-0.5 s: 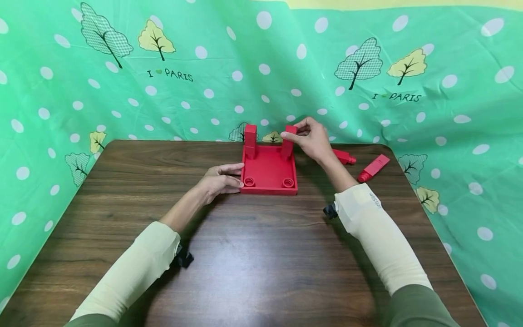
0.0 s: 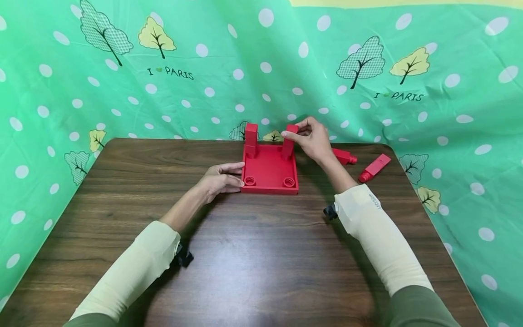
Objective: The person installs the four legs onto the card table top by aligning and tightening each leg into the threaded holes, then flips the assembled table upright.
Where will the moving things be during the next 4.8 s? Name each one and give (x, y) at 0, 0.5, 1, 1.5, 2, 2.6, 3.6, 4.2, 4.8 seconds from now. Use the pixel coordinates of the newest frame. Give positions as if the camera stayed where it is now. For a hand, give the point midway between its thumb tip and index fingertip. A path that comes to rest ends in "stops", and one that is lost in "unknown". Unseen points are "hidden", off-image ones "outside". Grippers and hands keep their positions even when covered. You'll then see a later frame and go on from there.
red table leg: (342, 156) (342, 156) (342, 156) (342, 156) (342, 156) (330, 154) (325, 151) (327, 147) (328, 154)
right hand: (299, 131) (301, 128) (316, 130) (328, 135) (338, 138) (331, 144) (324, 152) (329, 147) (329, 140)

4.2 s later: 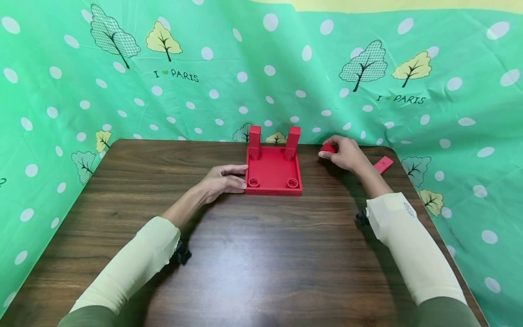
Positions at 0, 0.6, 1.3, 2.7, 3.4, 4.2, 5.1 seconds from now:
red table leg: (329, 149) (331, 157) (323, 155) (286, 162) (275, 164) (268, 163) (262, 170)
left hand: (253, 177) (253, 177) (253, 177) (254, 177) (253, 176) (248, 183) (250, 201)
right hand: (331, 149) (332, 142) (324, 139) (292, 143) (276, 145) (268, 146) (261, 155)

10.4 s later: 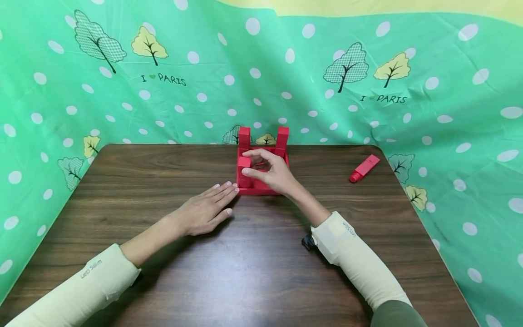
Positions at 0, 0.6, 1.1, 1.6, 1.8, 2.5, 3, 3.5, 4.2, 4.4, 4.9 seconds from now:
right hand: (251, 164) (252, 163) (249, 162) (248, 165) (248, 166) (253, 159) (283, 148) (310, 143) (339, 139) (344, 137) (354, 140)

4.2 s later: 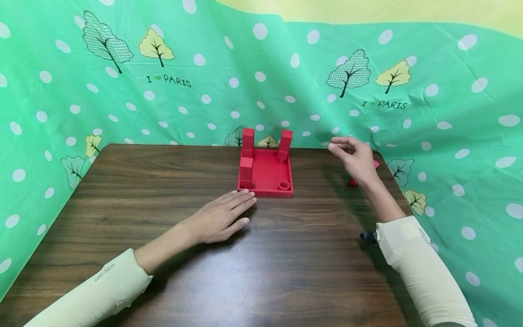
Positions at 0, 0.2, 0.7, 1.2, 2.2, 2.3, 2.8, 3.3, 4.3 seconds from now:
red table leg: (355, 181) (355, 181) (355, 181) (355, 181) (367, 171) (367, 170) (366, 172) (366, 171) (353, 167)
left hand: (260, 211) (265, 211) (271, 211) unknown
right hand: (340, 142) (346, 141) (355, 144) (367, 145) (387, 154) (388, 155) (387, 158) (384, 166) (372, 167)

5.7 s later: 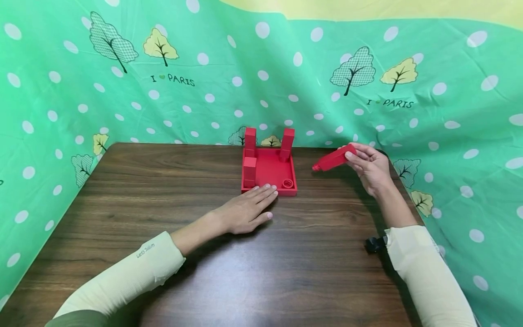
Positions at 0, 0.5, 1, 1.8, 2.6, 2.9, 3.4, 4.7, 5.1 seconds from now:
red table leg: (335, 159) (322, 161) (312, 162) (301, 167) (294, 168) stops
right hand: (357, 149) (343, 150) (332, 149) (315, 152) (304, 154) (301, 157) (301, 161) stops

